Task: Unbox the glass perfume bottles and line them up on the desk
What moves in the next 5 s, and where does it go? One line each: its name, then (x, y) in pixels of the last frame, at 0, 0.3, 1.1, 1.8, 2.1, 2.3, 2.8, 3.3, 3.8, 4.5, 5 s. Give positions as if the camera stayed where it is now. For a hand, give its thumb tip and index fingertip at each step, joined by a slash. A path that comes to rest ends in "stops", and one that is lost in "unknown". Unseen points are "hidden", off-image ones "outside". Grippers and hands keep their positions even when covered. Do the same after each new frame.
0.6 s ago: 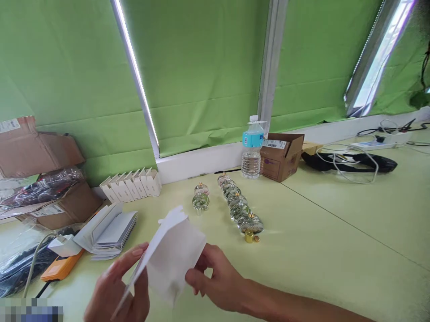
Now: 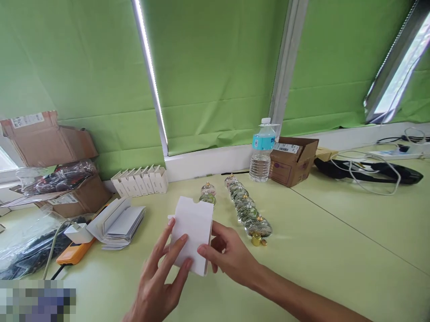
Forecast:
small white perfume box: (181, 234) (181, 234) (207, 251) (204, 251) (203, 250) (202, 250) (203, 250) (205, 249) (206, 248) (203, 244) (199, 234)
white folded cardboard insert: (192, 234) (203, 219) (210, 213) (209, 213) (210, 212) (210, 212) (207, 218) (205, 218) (204, 217) (198, 229) hidden
left hand: (183, 259)/(186, 238) (171, 246)/(160, 222) (194, 258)/(183, 233) (191, 259)/(191, 240) (189, 259)/(195, 239) (189, 257)/(180, 235) (190, 257)/(184, 234) (190, 257)/(190, 237) (190, 254)/(187, 233) (190, 253)/(183, 231) (194, 250)/(193, 240)
right hand: (198, 247)/(194, 235) (208, 222)/(208, 223) (214, 217)/(213, 212) (214, 217)/(209, 212) (215, 216)/(210, 210) (215, 216)/(210, 211) (214, 219)/(211, 216) (216, 217)/(214, 219) (217, 220)/(215, 196) (212, 237)/(210, 237) (219, 220)/(212, 206)

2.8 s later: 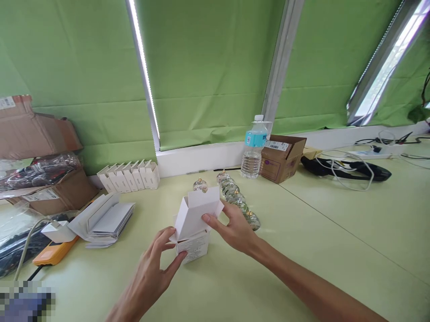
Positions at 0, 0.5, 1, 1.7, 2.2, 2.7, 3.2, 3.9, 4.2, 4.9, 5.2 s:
small white perfume box: (193, 246) (195, 245) (196, 244) (193, 240) (189, 230) (163, 212) (171, 200) stops
white folded cardboard insert: (198, 214) (196, 213) (195, 212) (189, 224) hidden hidden hidden hidden hidden hidden hidden
round greenish glass perfume bottle: (200, 197) (200, 197) (200, 197) (200, 197) (200, 197) (200, 197) (200, 197) (197, 195) (197, 195) (198, 216) (199, 216)
left hand: (179, 253)/(174, 230) (180, 253)/(180, 233) (180, 250)/(177, 229) (180, 249)/(173, 227) (185, 246)/(183, 235) (162, 231)/(158, 220) (169, 216)/(168, 208) stops
right hand: (205, 215)/(202, 212) (207, 212)/(205, 214) (208, 215)/(206, 191) (203, 233)/(201, 233) (211, 215)/(203, 201) (200, 246)/(213, 256) (200, 244)/(208, 251) (195, 202)/(204, 186) (190, 200)/(199, 188) (190, 222)/(199, 209) (210, 207)/(209, 212)

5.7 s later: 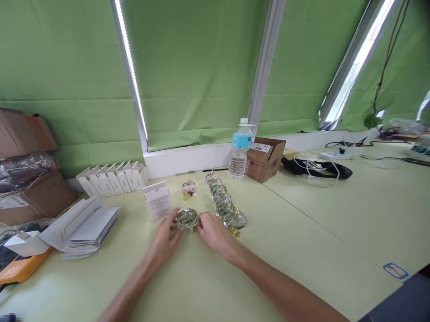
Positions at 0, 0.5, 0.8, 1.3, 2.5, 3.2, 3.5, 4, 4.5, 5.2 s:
small white perfume box: (158, 202) (158, 202) (158, 202) (158, 202) (158, 202) (158, 202) (158, 202) (158, 202) (157, 200) (170, 206)
small silver perfume cap: (191, 229) (191, 229) (191, 229) (191, 229) (190, 230) (193, 207) (187, 213) (187, 214) (188, 213) (199, 204)
left hand: (182, 226)/(180, 211) (182, 226)/(182, 217) (183, 230)/(184, 220) (183, 230)/(185, 220) (182, 230)/(184, 220) (183, 232)/(185, 221) (184, 233)/(186, 222) (183, 233)/(186, 222) (164, 217)/(160, 209) (164, 218)/(161, 206)
right hand: (200, 226)/(201, 230) (198, 212)/(194, 214) (190, 212)/(184, 208) (189, 213)/(183, 212) (186, 225)/(198, 230) (193, 213)/(188, 200) (190, 217)/(184, 211) (189, 217)/(185, 212) (186, 228)/(192, 225) (188, 216)/(193, 211)

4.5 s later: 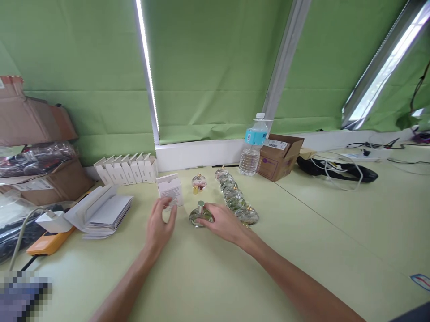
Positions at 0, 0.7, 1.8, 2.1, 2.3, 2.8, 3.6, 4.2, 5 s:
small white perfume box: (170, 191) (182, 197) (185, 206) (186, 208) (188, 209) (191, 211) (191, 211) (192, 212) (192, 208)
round greenish glass perfume bottle: (200, 217) (202, 203) (200, 209) (196, 213) (194, 212) (192, 215) (190, 215) (190, 215) (188, 210)
small silver perfume cap: (201, 206) (213, 197) (214, 216) (208, 219) (208, 214) (203, 217) (200, 218) (197, 218) (193, 209)
left hand: (177, 208)/(173, 200) (177, 209)/(174, 197) (180, 215)/(179, 204) (180, 216)/(179, 204) (180, 217)/(181, 206) (180, 218)/(183, 207) (181, 219)/(184, 207) (180, 219)/(185, 207) (179, 218)/(180, 208)
right hand: (198, 219)/(204, 217) (202, 208)/(207, 204) (209, 211)/(202, 201) (207, 214)/(197, 205) (203, 215)/(198, 205) (198, 222)/(195, 211) (198, 224)/(194, 215) (198, 225)/(192, 214) (202, 217)/(193, 211)

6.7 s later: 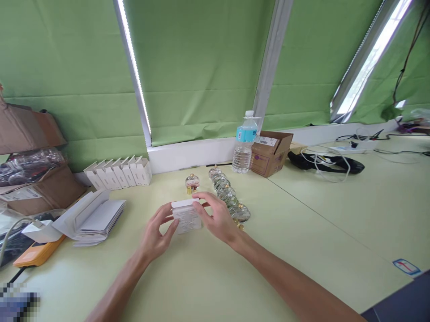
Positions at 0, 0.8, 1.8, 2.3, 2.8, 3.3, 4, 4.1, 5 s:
small white perfume box: (187, 216) (188, 218) (187, 218) (185, 219) (183, 216) (177, 216) (160, 187) (160, 184) (161, 167)
left hand: (178, 221)/(179, 206) (174, 214)/(178, 206) (176, 219)/(180, 212) (174, 221)/(175, 207) (183, 226)/(183, 211) (161, 208)/(172, 209) (144, 204)/(156, 209) (146, 203)/(157, 209) (155, 200)/(162, 213)
right hand: (197, 205)/(192, 197) (196, 207)/(191, 204) (195, 208)/(191, 210) (185, 224)/(185, 197) (190, 226)/(185, 201) (188, 219)/(177, 200) (168, 184)/(162, 176) (167, 180)/(163, 172) (164, 167)/(160, 158)

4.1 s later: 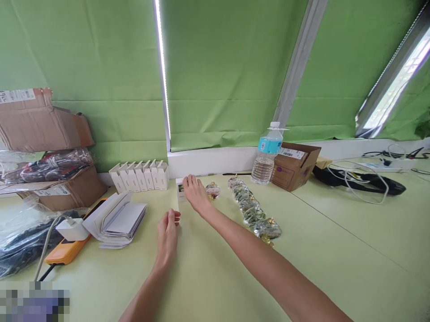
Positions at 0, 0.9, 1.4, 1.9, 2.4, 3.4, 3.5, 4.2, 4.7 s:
small white perfume box: (182, 191) (180, 173) stops
small white perfume box: (163, 175) (163, 175) (164, 175) (183, 190) (197, 205) (202, 211) stops
white folded cardboard insert: (104, 212) (104, 212) (104, 212) (104, 212) (104, 212) (104, 212) (104, 212) (106, 213) (122, 209)
left hand: (173, 210)/(181, 217) (181, 208)/(186, 222) (179, 208)/(185, 223) (181, 210)/(180, 211) (195, 223)/(193, 215) (145, 212)/(146, 208) (136, 215)/(135, 211) (131, 225)/(116, 227) (123, 208)/(119, 202)
right hand: (189, 187)/(185, 179) (184, 174)/(180, 164) (161, 179)/(164, 175) (181, 195)/(184, 199) (187, 228)/(189, 225) (196, 272)/(202, 281) stops

